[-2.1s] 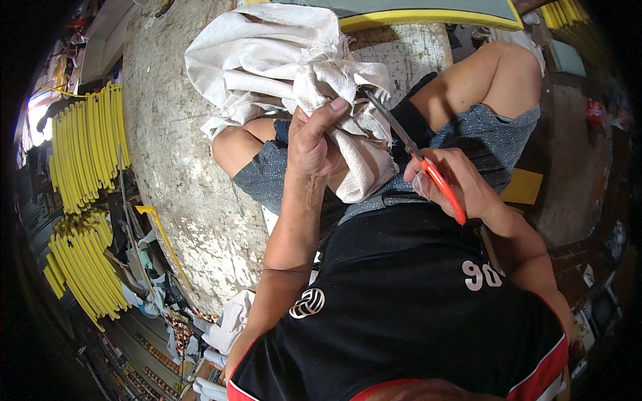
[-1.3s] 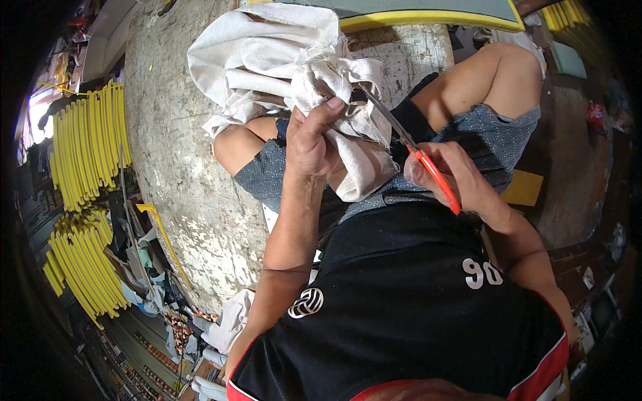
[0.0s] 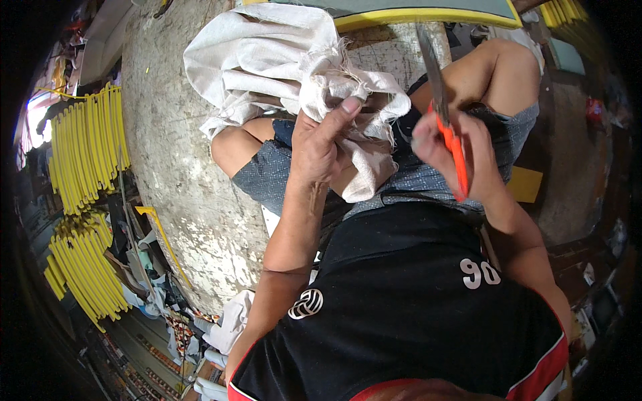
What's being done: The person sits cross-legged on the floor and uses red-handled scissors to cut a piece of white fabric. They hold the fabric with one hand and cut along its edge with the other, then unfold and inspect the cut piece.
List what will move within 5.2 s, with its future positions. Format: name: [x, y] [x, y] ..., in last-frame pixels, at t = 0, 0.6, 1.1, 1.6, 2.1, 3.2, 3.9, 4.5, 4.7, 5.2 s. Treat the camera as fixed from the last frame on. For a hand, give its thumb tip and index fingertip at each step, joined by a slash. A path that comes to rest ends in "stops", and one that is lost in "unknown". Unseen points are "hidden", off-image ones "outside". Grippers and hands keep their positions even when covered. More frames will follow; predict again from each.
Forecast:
red-handled scissors: [445, 125] [428, 155] [425, 151] [427, 93] [440, 69] [446, 157] [445, 139] [447, 151] [465, 119] [438, 76]
left hand: [353, 104]/[348, 81] [351, 95]/[347, 84] [351, 97]/[348, 85] [365, 103]/[364, 92] [352, 109]/[357, 78] [362, 94]/[365, 77] [366, 97]/[370, 81] [361, 99]/[365, 84] [368, 104]/[371, 88] [361, 108]/[365, 85]
right hand: [418, 147]/[424, 134] [414, 176]/[424, 169] [419, 171]/[425, 162] [405, 108]/[415, 74] [409, 82]/[408, 78] [435, 171]/[445, 164] [430, 158]/[461, 162] [438, 174]/[449, 167] [434, 148]/[442, 124] [406, 91]/[412, 82]

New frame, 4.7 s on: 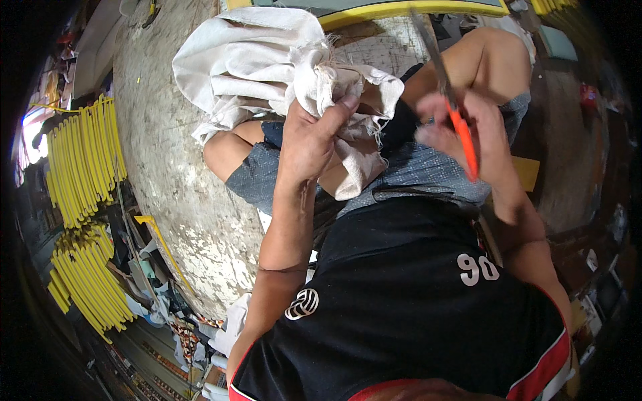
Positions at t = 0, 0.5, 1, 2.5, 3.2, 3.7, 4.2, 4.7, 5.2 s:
red-handled scissors: [452, 108] [421, 67] [405, 85] [419, 150] [418, 149] [417, 150] [427, 148] [411, 97] [429, 82]
left hand: [351, 100]/[355, 83] [345, 104]/[349, 81] [344, 111]/[349, 103] [353, 95]/[354, 75] [352, 97]/[352, 74] [349, 95]/[349, 72] [333, 85]/[340, 71] [351, 102]/[360, 86] [348, 104]/[361, 88]
right hand: [422, 141]/[429, 115] [390, 84]/[396, 75] [380, 105]/[386, 101] [409, 168]/[427, 179] [410, 166]/[426, 174] [413, 159]/[415, 181] [417, 160]/[420, 165] [387, 103]/[391, 87] [404, 98]/[410, 91]

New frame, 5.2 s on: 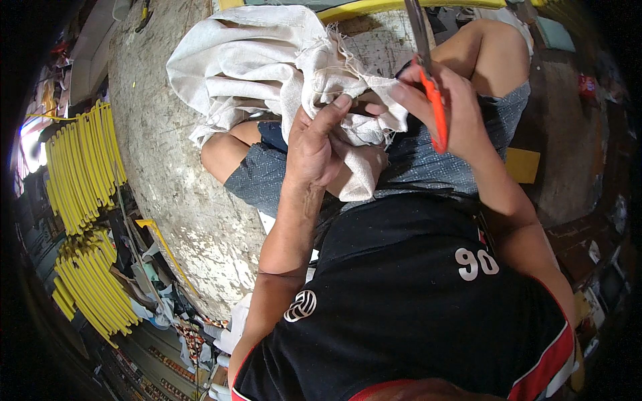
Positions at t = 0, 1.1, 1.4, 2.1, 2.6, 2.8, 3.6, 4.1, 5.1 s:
white fabric: [281, 76] [287, 77] [286, 77] [289, 74] [290, 79] [288, 78] [284, 85] [288, 82] [294, 81]
red-handled scissors: [427, 77] [428, 151] [426, 149] [467, 116] [434, 68] [434, 67] [406, 111] [413, 92] [427, 161]
left hand: [345, 102]/[358, 85] [359, 98]/[358, 81] [356, 98]/[355, 81] [350, 94]/[356, 81] [342, 105]/[350, 85] [347, 118]/[358, 98] [357, 130]/[358, 122] [362, 108]/[372, 99] [355, 102]/[374, 80]
right hand: [402, 94]/[408, 87] [419, 176]/[426, 157] [416, 179]/[423, 153] [432, 120]/[442, 84] [398, 74]/[404, 73] [398, 77]/[402, 74] [382, 115]/[388, 113] [396, 101]/[408, 85] [421, 171]/[422, 189]

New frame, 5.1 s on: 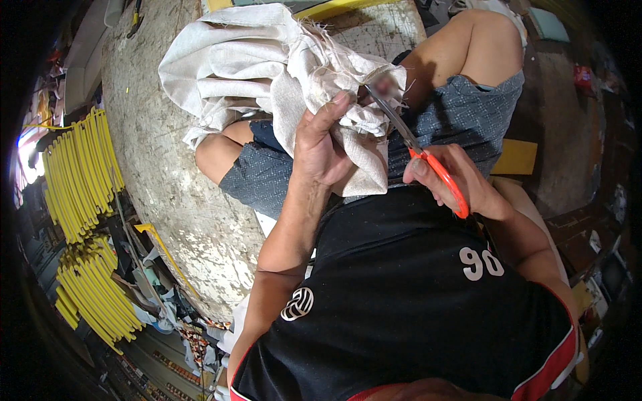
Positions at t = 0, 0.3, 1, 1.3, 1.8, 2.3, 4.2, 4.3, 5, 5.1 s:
red-handled scissors: [419, 152] [416, 149] [413, 153] [439, 136] [421, 81] [423, 68] [427, 145] [433, 144] [429, 65] [430, 73]
left hand: [343, 95]/[362, 73] [345, 95]/[365, 75] [342, 95]/[364, 75] [329, 94]/[362, 74] [346, 102]/[361, 94] [350, 94]/[360, 91] [332, 84]/[352, 78] [334, 85]/[353, 79] [311, 103]/[341, 83] [291, 97]/[341, 79]
right hand: [413, 163]/[416, 182] [408, 164]/[415, 179] [407, 178]/[412, 157] [423, 149]/[427, 132] [399, 88]/[410, 75] [400, 81]/[407, 76] [412, 163]/[421, 163] [414, 156]/[423, 148] [400, 73]/[407, 70] [400, 85]/[408, 82]

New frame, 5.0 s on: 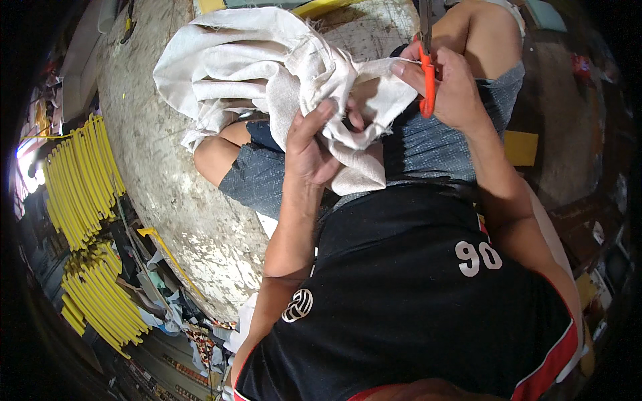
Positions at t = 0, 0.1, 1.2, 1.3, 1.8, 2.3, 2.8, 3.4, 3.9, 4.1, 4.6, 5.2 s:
white fabric: [279, 82] [286, 78] [285, 87] [282, 88] [262, 78] [261, 78] [263, 81] [271, 78] [261, 95] [259, 95] [267, 100] [261, 100]
red-handled scissors: [426, 58] [428, 66] [457, 34] [455, 45] [460, 140] [434, 156] stops
left hand: [306, 102]/[336, 79] [285, 97]/[336, 75] [270, 132]/[312, 110] [252, 116]/[321, 97] [272, 86]/[282, 79] [288, 90]/[305, 94] [196, 157]/[215, 145] [283, 97]/[266, 84] [239, 94]/[238, 89] [240, 87]/[239, 83] [205, 152]/[205, 151] [254, 114]/[245, 107]
right hand: [396, 67]/[404, 64] [396, 79]/[405, 76] [421, 39]/[422, 40] [416, 53]/[418, 50] [470, 154]/[468, 128] [349, 77]/[356, 61] [405, 3]/[409, 4] [395, 40]/[394, 24] [297, 73]/[315, 54] [292, 81]/[311, 65] [370, 29]/[384, 26] [289, 76]/[289, 60]

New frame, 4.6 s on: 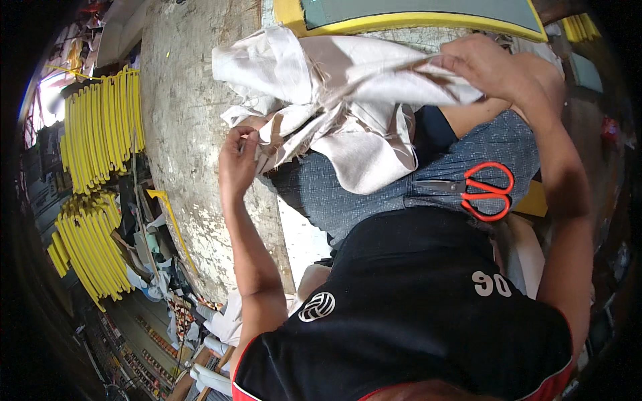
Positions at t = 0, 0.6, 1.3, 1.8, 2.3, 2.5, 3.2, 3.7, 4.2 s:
left hand: [251, 127]/[250, 126] [312, 105]/[304, 95] [309, 90]/[296, 94] [242, 146]/[232, 145] [302, 99]/[288, 102] [298, 95]/[281, 110] [266, 120]/[252, 97] [302, 95]/[289, 83] [236, 121]/[229, 133]
right hand: [442, 57]/[452, 57] [361, 79]/[363, 64] [356, 49]/[362, 43] [411, 41]/[422, 36] [392, 59]/[399, 34] [333, 88]/[354, 80] [416, 65]/[425, 51] [340, 93]/[335, 65] [426, 10]/[425, 1]

